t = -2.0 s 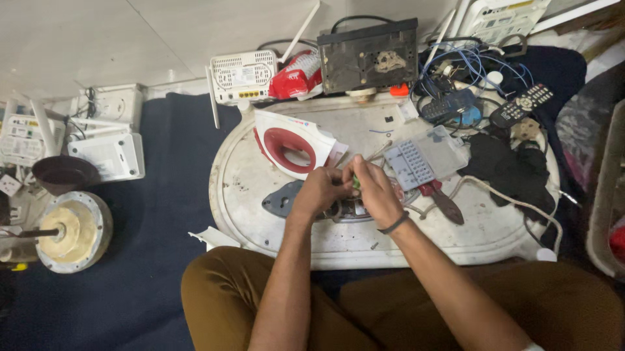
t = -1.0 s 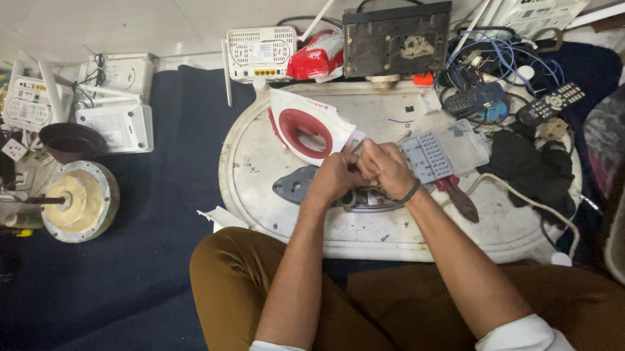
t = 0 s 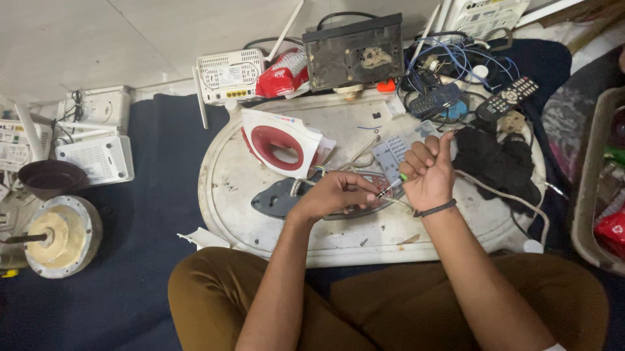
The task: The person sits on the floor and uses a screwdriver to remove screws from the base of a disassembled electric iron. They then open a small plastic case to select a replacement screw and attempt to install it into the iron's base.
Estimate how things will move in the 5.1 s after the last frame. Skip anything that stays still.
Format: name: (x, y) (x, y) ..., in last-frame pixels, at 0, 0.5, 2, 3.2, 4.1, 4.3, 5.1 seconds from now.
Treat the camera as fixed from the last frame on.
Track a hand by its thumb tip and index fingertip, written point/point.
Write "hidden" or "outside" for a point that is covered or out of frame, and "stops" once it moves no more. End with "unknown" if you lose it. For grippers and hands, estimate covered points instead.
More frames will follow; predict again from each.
green-handled screwdriver: (399, 179) (416, 163) (426, 159) (426, 161) (417, 159) (417, 159) (434, 155)
left hand: (371, 199)/(376, 196) (369, 184)/(374, 179) (398, 186)/(399, 172) stops
right hand: (452, 132)/(433, 154) (414, 138)/(415, 150) (415, 163)/(419, 160) (413, 164)/(417, 160) (406, 158)/(411, 153) (406, 159)/(410, 155) (418, 150)/(421, 148)

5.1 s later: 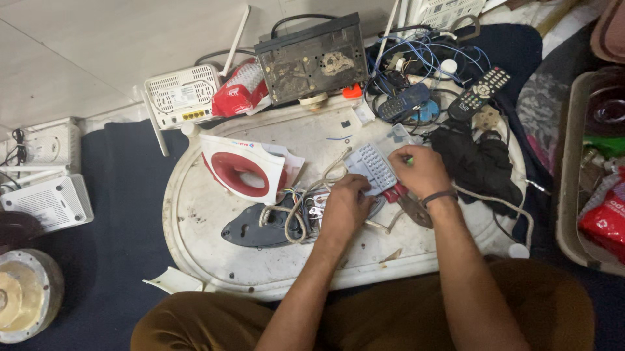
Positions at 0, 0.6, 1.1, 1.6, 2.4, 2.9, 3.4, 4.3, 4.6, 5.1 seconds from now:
green-handled screwdriver: (409, 161) (402, 174) (400, 174) (401, 168) (400, 157) (404, 159) (397, 159) (388, 157) (386, 157) (374, 148)
small metal screwdriver bit: hidden hidden hidden hidden (357, 166) (370, 170) (365, 166) (355, 161) (353, 161) (334, 155)
left hand: (373, 200)/(370, 185) (372, 199)/(369, 190) (373, 199)/(369, 189) (373, 197)/(369, 186) (351, 167)/(351, 162) (356, 170)/(362, 163) (354, 168)/(359, 163) (345, 162)/(351, 162) (345, 162)/(351, 163) (323, 154)/(333, 147)
right hand: (392, 157)/(396, 155) (389, 183)/(391, 179) (389, 183)/(390, 179) (387, 179)/(392, 172) (395, 135)/(388, 151) (461, 123)/(443, 147) (455, 125)/(437, 149) (434, 135)/(416, 155) (426, 133)/(411, 151) (391, 137)/(382, 141)

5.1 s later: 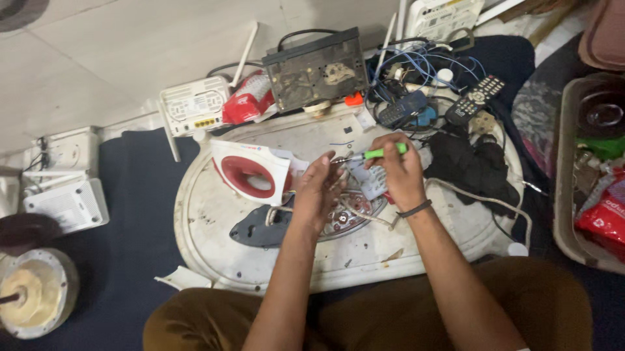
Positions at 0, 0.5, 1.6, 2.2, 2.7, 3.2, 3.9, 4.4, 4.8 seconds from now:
green-handled screwdriver: (371, 154) (349, 184) (337, 191) (313, 195) (312, 201) (310, 201) (307, 201) (310, 203) (315, 199)
left hand: (324, 160)/(333, 154) (312, 217)/(313, 203) (309, 213)/(314, 207) (317, 213)/(314, 203) (316, 212)/(311, 201) (320, 215)/(313, 205) (317, 215)/(314, 205) (320, 212)/(310, 202) (321, 210)/(313, 201)
right hand: (387, 143)/(380, 147) (340, 184)/(345, 181) (324, 194)/(334, 185) (298, 202)/(318, 196) (296, 208)/(305, 198) (309, 175)/(312, 200) (305, 175)/(311, 198) (308, 177)/(320, 199) (315, 168)/(313, 194)

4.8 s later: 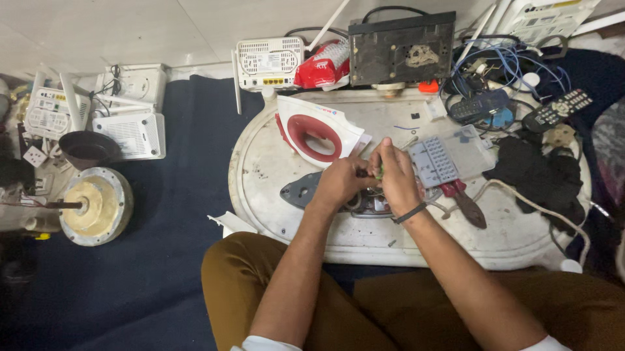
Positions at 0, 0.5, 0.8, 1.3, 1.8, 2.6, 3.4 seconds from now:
green-handled screwdriver: (379, 173) (377, 174) (378, 175) (375, 176) (378, 177) (446, 184) (440, 177)
small metal screwdriver bit: hidden hidden hidden hidden hidden (409, 201) (412, 173)
left hand: (378, 186)/(370, 176) (378, 186)/(368, 178) (377, 188)/(372, 179) (376, 189)/(373, 179) (383, 189)/(371, 178) (404, 177)/(416, 193) (412, 177)/(414, 173)
right hand: (388, 140)/(377, 168) (383, 138)/(388, 166) (385, 142)/(384, 170) (383, 151)/(381, 179) (386, 151)/(398, 178) (509, 131)/(500, 163) (420, 176)/(418, 171)

